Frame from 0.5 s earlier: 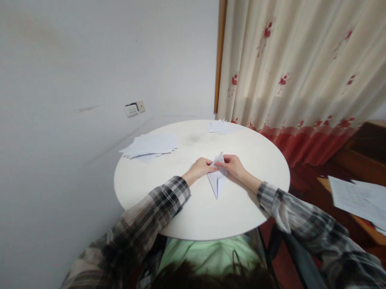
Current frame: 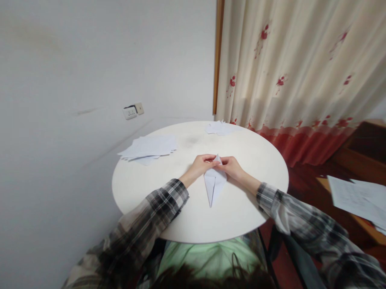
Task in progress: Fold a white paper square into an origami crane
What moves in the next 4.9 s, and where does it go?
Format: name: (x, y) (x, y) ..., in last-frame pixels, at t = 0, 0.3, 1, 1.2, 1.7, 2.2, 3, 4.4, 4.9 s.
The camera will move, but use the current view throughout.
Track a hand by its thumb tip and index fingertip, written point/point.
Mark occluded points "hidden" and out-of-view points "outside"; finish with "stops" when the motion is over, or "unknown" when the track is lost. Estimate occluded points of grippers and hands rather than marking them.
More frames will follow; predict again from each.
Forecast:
left hand: (220, 162)/(219, 159) (220, 159)/(220, 159) (217, 156)/(218, 154) (214, 156)/(218, 153) (211, 155)/(216, 155) (219, 155)/(220, 153) (216, 153)/(218, 157) stops

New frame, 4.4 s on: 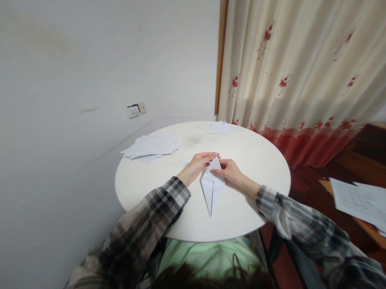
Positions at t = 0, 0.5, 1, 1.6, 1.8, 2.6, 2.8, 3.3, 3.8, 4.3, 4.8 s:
folded white origami paper: (213, 183) (212, 183) (212, 183) (212, 183) (212, 183) (214, 181) (215, 182) (217, 178) stops
left hand: (217, 155)/(219, 156) (216, 154)/(218, 156) (213, 150)/(216, 156) (217, 155)/(215, 156) (217, 156)/(215, 156) (218, 160)/(215, 159) (217, 161)/(215, 161) (217, 167)/(214, 168) (216, 171)/(212, 171) (214, 172)/(213, 168) (218, 179)/(223, 171)
right hand: (212, 171)/(211, 170) (211, 171)/(211, 170) (211, 171)/(212, 170) (211, 170)/(212, 170) (211, 170)/(212, 170) (212, 169)/(213, 168) (212, 168)/(213, 168) (216, 166)/(215, 165) (217, 165)/(217, 166) (221, 170)/(221, 164) (222, 172)/(223, 162)

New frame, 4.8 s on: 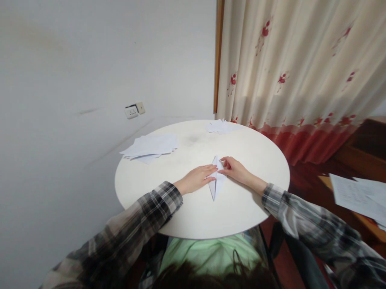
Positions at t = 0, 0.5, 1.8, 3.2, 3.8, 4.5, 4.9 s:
left hand: (216, 179)/(220, 171) (219, 185)/(219, 168) (218, 182)/(215, 164) (219, 184)/(218, 168) (220, 185)/(218, 168) (220, 182)/(221, 171) (217, 181)/(220, 171)
right hand: (220, 171)/(220, 162) (219, 173)/(223, 167) (229, 170)/(221, 165) (227, 174)/(219, 171) (228, 174)/(219, 171) stops

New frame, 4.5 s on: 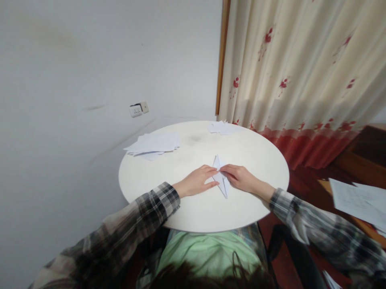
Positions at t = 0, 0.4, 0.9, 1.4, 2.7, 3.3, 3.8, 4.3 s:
folded white origami paper: (220, 177) (220, 179) (220, 177) (220, 177) (216, 176) (215, 178) (210, 182) (209, 182)
left hand: (218, 184)/(220, 173) (216, 183)/(219, 173) (209, 178)/(214, 174) (208, 180)/(214, 176) (211, 181)/(211, 170) (211, 176)/(209, 175) (208, 172)/(207, 173) (206, 176)/(206, 179)
right hand: (228, 175)/(219, 172) (228, 177)/(217, 174) (228, 177)/(219, 176) (228, 178)/(218, 175) (226, 182)/(220, 181) (223, 185)/(216, 181) (217, 188)/(212, 182) (213, 186)/(212, 184)

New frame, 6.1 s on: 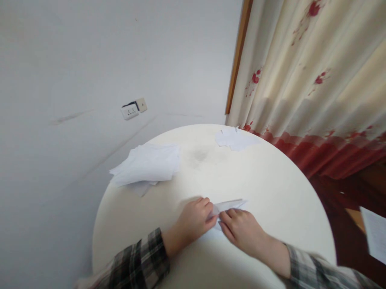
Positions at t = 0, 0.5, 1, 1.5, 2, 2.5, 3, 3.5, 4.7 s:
folded white origami paper: (217, 214) (217, 217) (217, 217) (217, 214) (224, 227) (226, 226) (226, 225) (226, 224) (225, 219)
left hand: (214, 214)/(209, 217) (212, 218)/(221, 206) (212, 221)/(221, 205) (213, 215)/(220, 201) (215, 230)/(218, 216) (216, 237)/(223, 222) (218, 236)/(225, 220) (220, 235)/(228, 215) (214, 258)/(226, 230)
right hand: (223, 224)/(223, 223) (224, 220)/(226, 221) (224, 220)/(226, 221) (223, 217)/(225, 216) (230, 223)/(225, 213) (233, 217)/(226, 205) (239, 231)/(228, 223) (241, 229)/(227, 219) (243, 256)/(228, 220)

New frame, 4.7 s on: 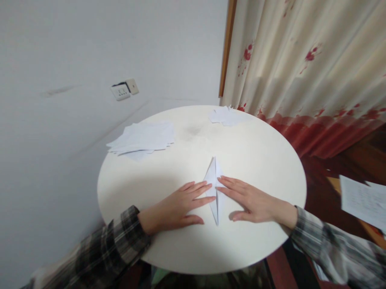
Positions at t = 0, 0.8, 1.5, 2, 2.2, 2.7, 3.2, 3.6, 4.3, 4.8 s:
right hand: (234, 221)/(219, 190) (234, 223)/(218, 199) (233, 222)/(219, 194) (231, 224)/(216, 192) (231, 225)/(215, 192) (232, 224)/(216, 195) unknown

